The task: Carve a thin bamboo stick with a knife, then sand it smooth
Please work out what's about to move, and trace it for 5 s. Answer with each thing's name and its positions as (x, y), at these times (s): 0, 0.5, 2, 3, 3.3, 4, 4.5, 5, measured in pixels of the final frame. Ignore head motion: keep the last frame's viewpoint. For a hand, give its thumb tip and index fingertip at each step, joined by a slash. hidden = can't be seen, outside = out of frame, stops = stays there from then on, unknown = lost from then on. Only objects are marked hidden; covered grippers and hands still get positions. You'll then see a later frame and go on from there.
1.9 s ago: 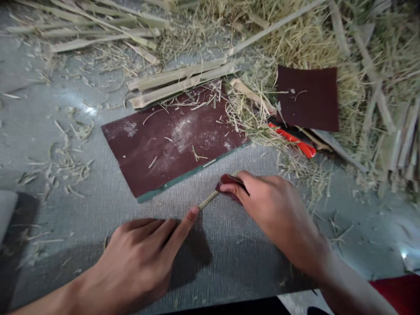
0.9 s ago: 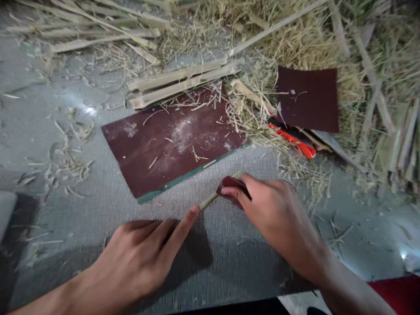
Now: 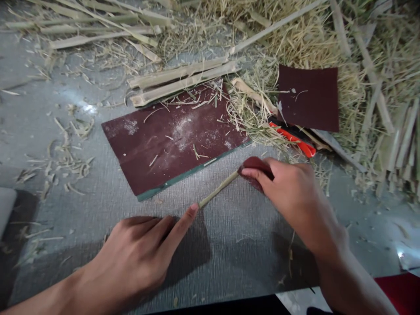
folded maroon sandpaper piece: (256, 168) (243, 177) (242, 175) (279, 172) (261, 187) (289, 165) (282, 171) (279, 180)
left hand: (165, 233)/(196, 210) (172, 230)/(198, 206) (178, 225)/(198, 208) (177, 224)/(191, 211) (179, 227)/(191, 216) stops
right hand: (237, 178)/(248, 181) (233, 181)/(246, 185) (230, 179)/(238, 180) (261, 179)/(254, 171) (251, 204)/(243, 193) (277, 169)/(299, 138) (265, 173)/(265, 175) (289, 159)/(316, 113)

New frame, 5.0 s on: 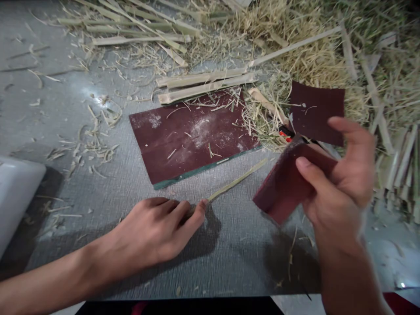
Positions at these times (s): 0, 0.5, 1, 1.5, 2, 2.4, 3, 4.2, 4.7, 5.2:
thin bamboo stick: (228, 187) (225, 188) (225, 187) (226, 184) (226, 187) (220, 193) (223, 191) (218, 195) (224, 190) (222, 191)
folded maroon sandpaper piece: (289, 180) (263, 202) (271, 187) (249, 197) (251, 180) (235, 190) (255, 187) (243, 189) (253, 176) (246, 178)
left hand: (191, 215)/(204, 205) (188, 214)/(203, 205) (189, 214)/(203, 204) (191, 217)/(205, 202) (195, 228)/(209, 209) (197, 228)/(209, 210) stops
right hand: (300, 161)/(329, 122) (266, 206)/(274, 192) (269, 192)/(257, 174) (234, 201)/(251, 208) (234, 184)/(251, 201) (234, 187)/(249, 201) (238, 189)/(244, 185) (231, 188)/(238, 189) (236, 179)/(258, 183) (234, 181)/(257, 187)

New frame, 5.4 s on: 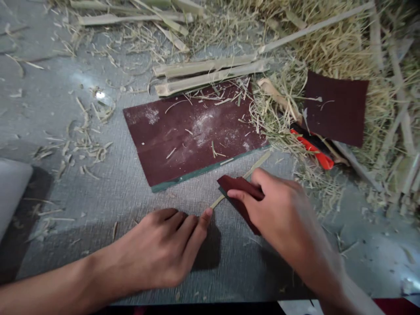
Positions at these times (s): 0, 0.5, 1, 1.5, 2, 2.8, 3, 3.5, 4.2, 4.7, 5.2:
thin bamboo stick: (219, 199) (223, 196) (230, 190) (232, 188) (220, 202) (231, 190) (231, 192) (230, 192) (226, 195) stops
folded maroon sandpaper piece: (241, 191) (244, 187) (259, 176) (271, 167) (239, 193) (263, 174) (258, 177) (262, 175) (251, 182) (246, 186) (251, 184)
right hand: (240, 183)/(263, 190) (240, 181)/(264, 189) (240, 180)/(268, 190) (248, 174)/(275, 184) (237, 186)/(259, 194) (244, 179)/(271, 192) (239, 184)/(265, 194) (249, 174)/(280, 184) (235, 186)/(257, 196) stops

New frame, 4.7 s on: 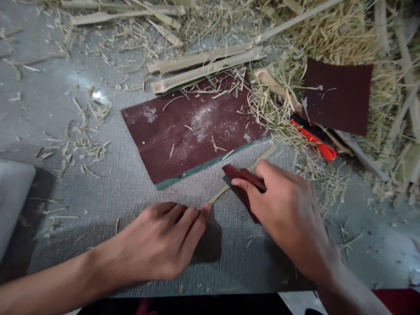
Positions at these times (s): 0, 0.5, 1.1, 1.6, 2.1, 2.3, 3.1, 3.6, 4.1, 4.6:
thin bamboo stick: (222, 192) (224, 190) (214, 201) (231, 185) (214, 199) (228, 187) (225, 190) (218, 198) (229, 189) (233, 184)
folded maroon sandpaper piece: (244, 181) (249, 179) (233, 190) (224, 197) (234, 189) (259, 172) (247, 180) (238, 185) (253, 177) (228, 195)
left hand: (203, 227)/(208, 213) (202, 229)/(208, 213) (202, 231)/(202, 221) (203, 233)/(205, 218) (202, 234)/(205, 218) (203, 232)/(206, 216) (204, 231)/(206, 216) (204, 232)/(205, 218) (204, 232)/(205, 218) (204, 233)/(203, 221)
right hand: (232, 183)/(250, 193) (233, 185)/(253, 193) (230, 186)/(248, 198) (227, 188)/(243, 199) (235, 181)/(256, 191) (240, 176)/(264, 188) (231, 182)/(249, 196) (231, 184)/(252, 194) (239, 179)/(261, 188) (227, 191)/(245, 199)

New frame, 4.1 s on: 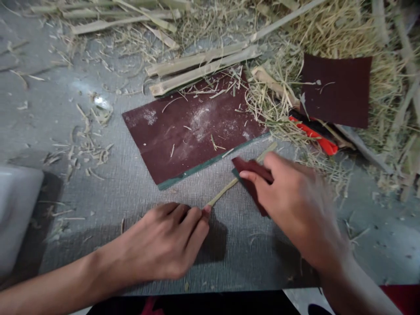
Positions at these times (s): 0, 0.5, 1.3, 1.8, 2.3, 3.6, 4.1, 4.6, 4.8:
thin bamboo stick: (228, 186) (233, 182) (231, 184) (228, 186) (230, 184) (214, 201) (230, 187) (230, 186) (214, 202)
folded maroon sandpaper piece: (253, 173) (228, 192) (256, 171) (223, 199) (270, 162) (231, 189) (263, 168) (259, 169) (233, 188)
right hand: (238, 176)/(260, 185) (227, 188)/(245, 196) (246, 173)/(268, 179) (224, 194)/(241, 201) (254, 165)/(277, 174) (233, 183)/(249, 194) (243, 175)/(267, 184) (240, 175)/(262, 185) (233, 182)/(251, 189)

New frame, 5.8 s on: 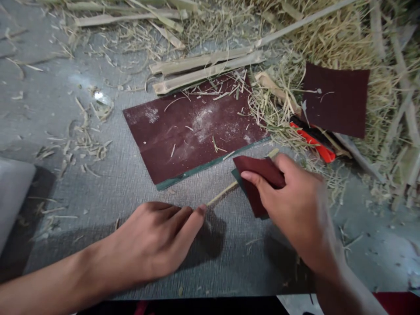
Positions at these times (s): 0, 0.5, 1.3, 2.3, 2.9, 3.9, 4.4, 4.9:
thin bamboo stick: (228, 190) (213, 202) (212, 204) (227, 189) (227, 188) (234, 188) (212, 204) (225, 193)
folded maroon sandpaper piece: (259, 175) (238, 191) (236, 195) (264, 172) (261, 176) (242, 203) (241, 193) (258, 182)
left hand: (197, 224)/(203, 222) (195, 223)/(200, 224) (197, 223)/(196, 228) (193, 223)/(201, 222) (194, 223)/(201, 219) (197, 224)/(198, 226) stops
right hand: (235, 182)/(258, 193) (234, 185)/(256, 195) (234, 187)/(257, 197) (243, 177)/(268, 187) (242, 180)/(269, 190) (230, 197)/(256, 204) (232, 189)/(257, 197) (244, 180)/(271, 188)

